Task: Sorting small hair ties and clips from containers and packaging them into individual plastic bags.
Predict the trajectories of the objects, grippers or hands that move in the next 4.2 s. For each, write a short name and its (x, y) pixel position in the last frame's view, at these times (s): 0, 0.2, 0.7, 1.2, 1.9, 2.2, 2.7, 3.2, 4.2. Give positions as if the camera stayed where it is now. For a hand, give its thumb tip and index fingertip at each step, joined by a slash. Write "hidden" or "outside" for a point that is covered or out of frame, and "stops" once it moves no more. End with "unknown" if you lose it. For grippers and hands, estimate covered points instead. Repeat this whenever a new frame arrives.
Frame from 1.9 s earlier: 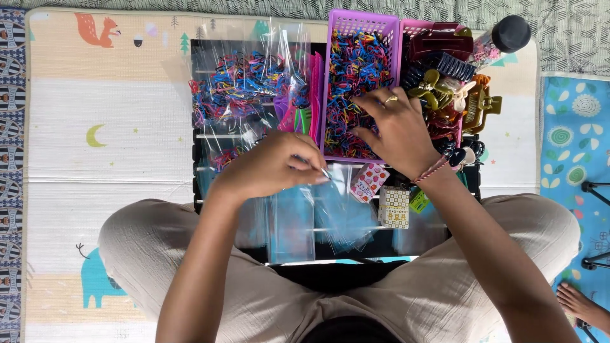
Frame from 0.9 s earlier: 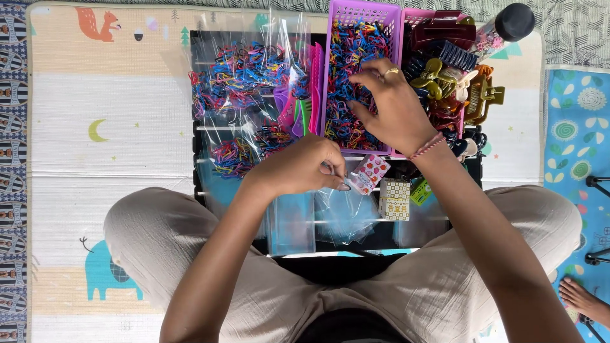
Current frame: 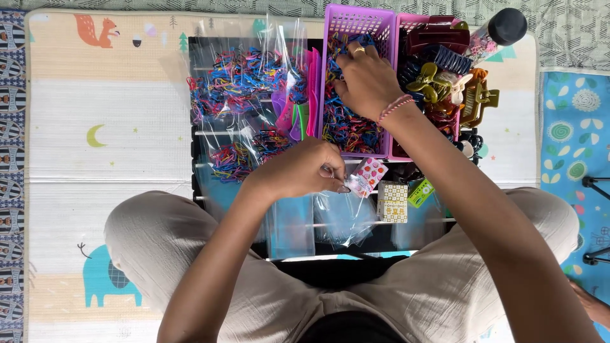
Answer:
small clear plastic bag: (349, 210) (350, 210) (348, 208) (346, 198) (357, 178) (357, 178) (351, 187) (352, 188) (356, 190)
left hand: (337, 189)/(339, 183) (341, 188)/(342, 188) (341, 187)/(344, 186) (342, 182)/(344, 175) (350, 161)/(349, 158) (350, 165)/(349, 160) (344, 176)/(344, 174) (348, 175)/(347, 173) (351, 178)/(353, 180)
right hand: (341, 82)/(347, 65) (347, 108)/(341, 91) (372, 111)/(359, 97) (367, 124)/(370, 118) (366, 123)/(373, 118) (359, 146)/(358, 141) (372, 134)/(376, 109) (371, 112)/(372, 112) (371, 120)/(372, 106)

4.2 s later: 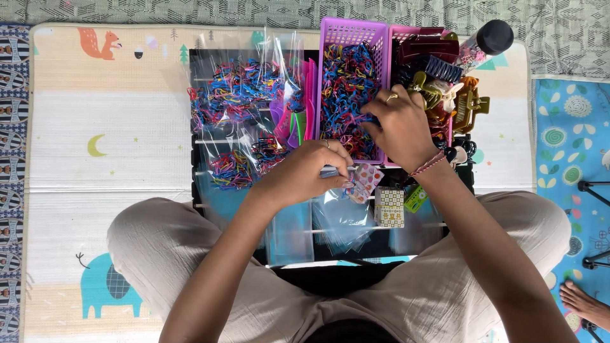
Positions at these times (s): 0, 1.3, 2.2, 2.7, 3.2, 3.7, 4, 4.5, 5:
small clear plastic bag: (351, 193) (349, 190) (350, 187) (352, 178) (347, 178) (343, 180) (348, 179) (349, 177) (352, 183)
left hand: (346, 182)/(347, 184) (341, 178)/(343, 181) (345, 176)/(344, 176) (345, 169)/(346, 167) (340, 164)/(339, 162) (338, 169)/(337, 168) (340, 167)/(340, 165) (341, 164)/(341, 163) (343, 169)/(342, 169)
right hand: (365, 126)/(365, 113) (362, 115)/(363, 113) (362, 129)/(368, 122) (358, 149)/(361, 144) (363, 126)/(361, 120) (366, 127)/(371, 122) (357, 129)/(364, 126) (348, 149)/(350, 152) (370, 135)/(376, 127)

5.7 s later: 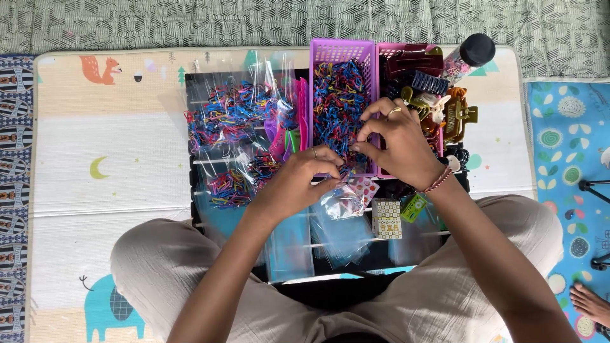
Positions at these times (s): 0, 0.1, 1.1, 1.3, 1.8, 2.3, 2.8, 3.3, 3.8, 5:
small clear plastic bag: (345, 195) (346, 195) (346, 188) (347, 187) (337, 139) (331, 143) (327, 163) (331, 183) (336, 187) (338, 188)
left hand: (337, 185)/(337, 184) (337, 185)/(338, 183) (337, 176)/(336, 175) (337, 175)/(336, 174) (323, 144)/(323, 147) (314, 137)/(309, 145) (319, 150)/(313, 156) (326, 174)/(326, 175) (332, 176)/(333, 176) (334, 178)/(335, 178)
right hand: (356, 147)/(365, 143) (354, 143)/(363, 140) (351, 152)/(359, 160) (353, 144)/(361, 154) (347, 168)/(344, 162) (344, 172)/(344, 158) (359, 130)/(360, 120) (351, 144)/(359, 135) (350, 141)/(357, 135) (353, 147)/(356, 136)

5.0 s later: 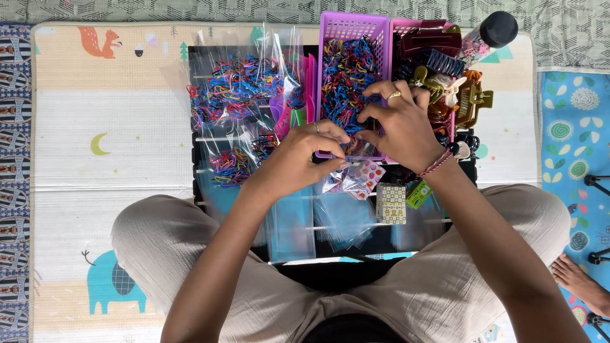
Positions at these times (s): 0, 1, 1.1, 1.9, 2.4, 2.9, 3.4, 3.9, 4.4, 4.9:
right hand: (362, 133)/(367, 121) (355, 150)/(362, 153) (359, 144)/(366, 151) (367, 134)/(372, 129) (361, 146)/(365, 144) (373, 132)/(379, 121) (367, 134)/(372, 128) (354, 143)/(363, 135) (366, 127)/(373, 123) (366, 140)/(372, 135)

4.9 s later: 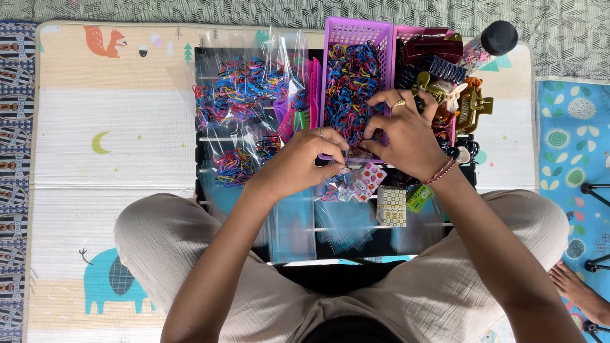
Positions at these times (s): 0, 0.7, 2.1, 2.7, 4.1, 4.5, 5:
right hand: (368, 144)/(374, 139) (370, 139)/(374, 134) (372, 136)/(380, 129) (356, 151)/(365, 146) (373, 138)/(378, 134) (366, 131)/(377, 128) (353, 150)/(358, 153)

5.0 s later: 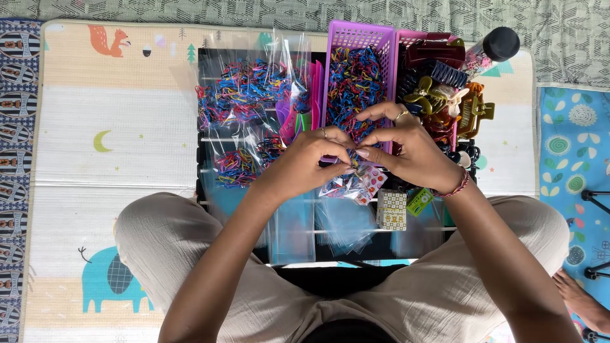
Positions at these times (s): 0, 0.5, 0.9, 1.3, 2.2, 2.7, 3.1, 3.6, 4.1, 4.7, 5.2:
small clear plastic bag: (345, 180) (356, 153) (365, 141) (363, 141) (363, 148) (363, 144) (370, 178) (369, 184) (359, 172) (355, 175) (355, 178)
left hand: (349, 170)/(349, 169) (355, 149)/(361, 136) (359, 163)/(362, 146) (357, 161)/(363, 142) (364, 162)/(365, 146) (358, 159)/(361, 148) (353, 186)/(364, 172) (353, 191)/(363, 176) (350, 189)/(357, 169) (345, 195)/(348, 172) (345, 197)/(348, 174)
right hand: (357, 151)/(361, 155) (368, 140)/(370, 139) (381, 128)/(375, 112) (374, 134)/(366, 124) (357, 158)/(357, 139) (385, 129)/(367, 119) (370, 126)/(376, 114) (368, 121)/(378, 117) (376, 113)/(389, 112) (383, 121)/(392, 113) (377, 128)/(389, 117)

